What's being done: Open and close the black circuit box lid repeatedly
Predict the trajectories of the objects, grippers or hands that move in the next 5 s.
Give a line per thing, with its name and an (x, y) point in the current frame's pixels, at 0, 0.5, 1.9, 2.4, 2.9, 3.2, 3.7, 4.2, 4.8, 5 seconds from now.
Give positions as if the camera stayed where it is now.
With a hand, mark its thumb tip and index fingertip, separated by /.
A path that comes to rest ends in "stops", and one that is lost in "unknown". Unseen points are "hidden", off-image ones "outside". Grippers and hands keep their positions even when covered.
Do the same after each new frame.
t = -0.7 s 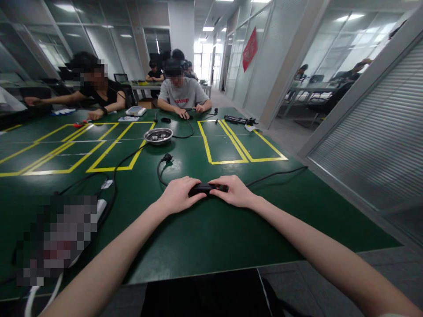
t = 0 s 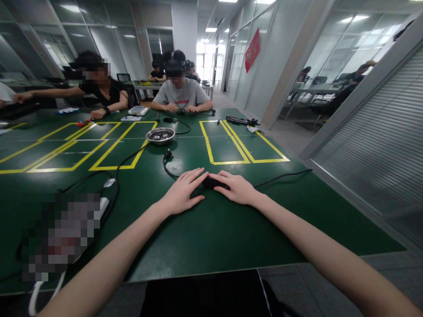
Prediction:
black plastic box lid: (214, 181) (268, 149) hidden (268, 155) (273, 157) (273, 158) (269, 158) (266, 158) (202, 192) (204, 192)
black plastic box base: (214, 187) (268, 153) hidden (263, 159) (268, 163) (268, 163) (263, 163) (262, 162) (210, 211) (209, 213)
green circuit board with black power cord: (214, 184) (268, 152) hidden (261, 158) (266, 160) (266, 160) (265, 159) (267, 159) (211, 199) (211, 196)
left hand: (202, 195)/(209, 175) (201, 196)/(206, 190) (202, 196)/(206, 191) (202, 196)/(206, 192) (202, 197)/(206, 192) (202, 197)/(206, 192) (202, 197)/(206, 191) (201, 197)/(205, 192) (207, 203)/(208, 190) (207, 202)/(208, 193)
right hand: (215, 187)/(207, 175) (266, 151)/(268, 145) unknown

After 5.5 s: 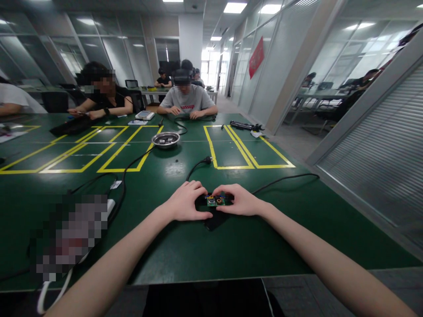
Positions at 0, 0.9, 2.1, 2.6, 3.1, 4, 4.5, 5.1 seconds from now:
black plastic box lid: (210, 196) (207, 185) stops
black plastic box base: (217, 219) (217, 219) (217, 219) (217, 219) (217, 219) (217, 219) (217, 219) (211, 209)
green circuit board with black power cord: (215, 200) (211, 199) (209, 193) (209, 195) (208, 196) (209, 204) stops
left hand: (211, 217)/(206, 200) (205, 213)/(202, 195) (199, 188)/(195, 190) (197, 188)/(189, 200) (196, 186)/(188, 199) (198, 191)/(185, 204) (201, 194)/(189, 209) (199, 196)/(191, 207)
right hand: (218, 210)/(211, 199) (210, 206)/(205, 197) (217, 195)/(212, 187) (220, 191)/(221, 197) (220, 188)/(227, 196) (220, 197)/(234, 204) (220, 201)/(226, 209) (219, 197)/(222, 202)

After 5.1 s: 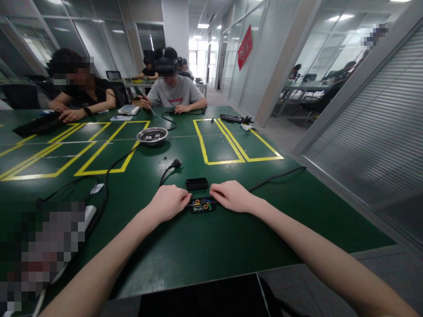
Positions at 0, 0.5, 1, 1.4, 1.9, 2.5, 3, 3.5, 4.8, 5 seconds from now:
black plastic box lid: (197, 183) (196, 183) (197, 186) (199, 189) (200, 191) (198, 197) (203, 199) (204, 194) (199, 190) (199, 189)
black plastic box base: (202, 208) (201, 206) (201, 206) (201, 206) (201, 206) (203, 207) (203, 206) (203, 200) (199, 198) (200, 196)
green circuit board with black power cord: (202, 205) (201, 203) (201, 203) (201, 203) (201, 203) (202, 204) (203, 203) (203, 198) (199, 195) (199, 192)
left hand: (190, 195)/(182, 207) (187, 191)/(180, 199) (187, 187)/(189, 180) (189, 190)/(191, 186) (190, 193)/(191, 189) (197, 215)/(197, 195) (198, 206)/(200, 197) (201, 202)/(199, 195) (201, 192)/(196, 201) (201, 192)/(198, 194)
right hand: (211, 194)/(213, 198) (212, 190)/(208, 188) (207, 189)/(205, 185) (209, 190)/(203, 183) (208, 187)/(206, 188) (209, 197)/(207, 195) (209, 212)/(206, 200) (206, 203)/(201, 195) (205, 201)/(201, 197) (206, 195)/(206, 198)

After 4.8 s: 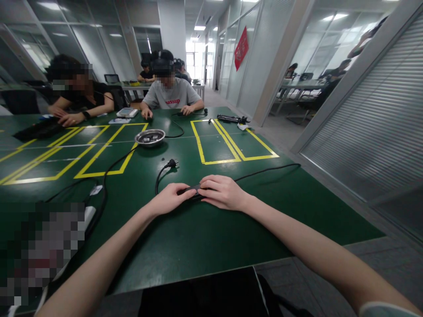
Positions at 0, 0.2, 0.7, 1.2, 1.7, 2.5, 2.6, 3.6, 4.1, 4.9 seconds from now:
black plastic box lid: (195, 189) (195, 188) (201, 189) (212, 175) (261, 147) (260, 152) (260, 152) (263, 153) (261, 154) (246, 158)
black plastic box base: (196, 197) (197, 195) (201, 195) (211, 181) (260, 151) (259, 156) (258, 156) (258, 162) (256, 160) (240, 162)
green circuit board with black power cord: (196, 194) (196, 192) (201, 193) (212, 178) (261, 149) (259, 154) (259, 154) (257, 158) (256, 157) (243, 159)
left hand: (197, 191)/(194, 200) (197, 191)/(195, 193) (198, 192)/(195, 192) (188, 181)/(191, 172) (188, 187)/(191, 185) (190, 190)/(193, 188) stops
right hand: (201, 200)/(198, 196) (202, 194)/(202, 197) (204, 192)/(207, 193) (211, 183)/(204, 169) (255, 151)/(260, 143) (254, 156)/(258, 149) (254, 156)/(258, 150) (264, 153)/(265, 152) (255, 155)/(261, 152) (244, 164)/(244, 159)

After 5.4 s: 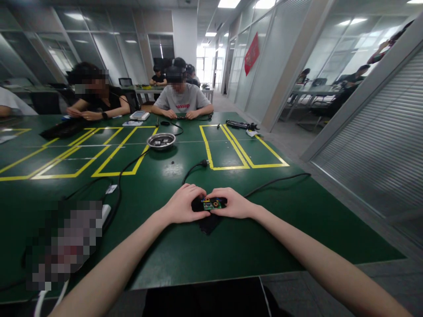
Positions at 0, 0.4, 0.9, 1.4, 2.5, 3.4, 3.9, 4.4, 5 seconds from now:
black plastic box lid: (202, 201) (203, 197) (201, 193) (203, 187) stops
black plastic box base: (210, 223) (210, 223) (210, 223) (210, 223) (210, 223) (210, 223) (210, 223) (210, 223) (206, 210)
green circuit board with black power cord: (211, 204) (212, 203) (207, 203) (207, 202) (204, 200) (204, 202) (205, 206) (205, 210) (204, 210)
left hand: (208, 216)/(205, 202) (202, 214)/(202, 200) (202, 211)/(202, 194) (197, 201)/(194, 204) (195, 200)/(190, 202) (195, 200)/(190, 203) (192, 203)/(185, 207) (190, 212)/(183, 213) (190, 213)/(185, 213)
right hand: (211, 212)/(203, 204) (212, 209)/(207, 201) (207, 210)/(202, 202) (213, 211)/(201, 196) (218, 200)/(216, 197) (221, 205)/(218, 197) (226, 207)/(224, 203) (226, 212)/(224, 207) (217, 207)/(218, 208)

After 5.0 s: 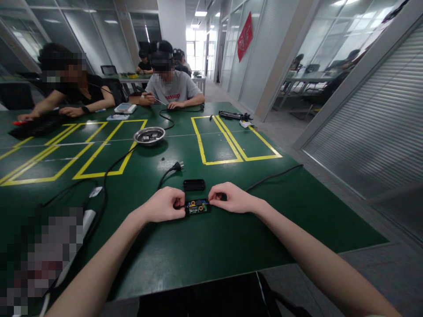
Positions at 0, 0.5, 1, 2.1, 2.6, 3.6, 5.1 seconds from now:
black plastic box lid: (194, 184) (194, 184) (194, 184) (195, 192) (195, 195) (199, 203) (196, 199)
left hand: (183, 211)/(178, 212) (186, 205)/(181, 208) (187, 204)/(181, 207) (188, 199)/(186, 190) (181, 200)/(187, 196) (193, 217)/(191, 204) (198, 198)/(194, 205)
right hand: (211, 203)/(211, 205) (210, 201)/(212, 204) (207, 200)/(211, 202) (204, 192)/(201, 187) (204, 196)/(202, 193) (207, 214)/(195, 201) (204, 203)/(203, 207)

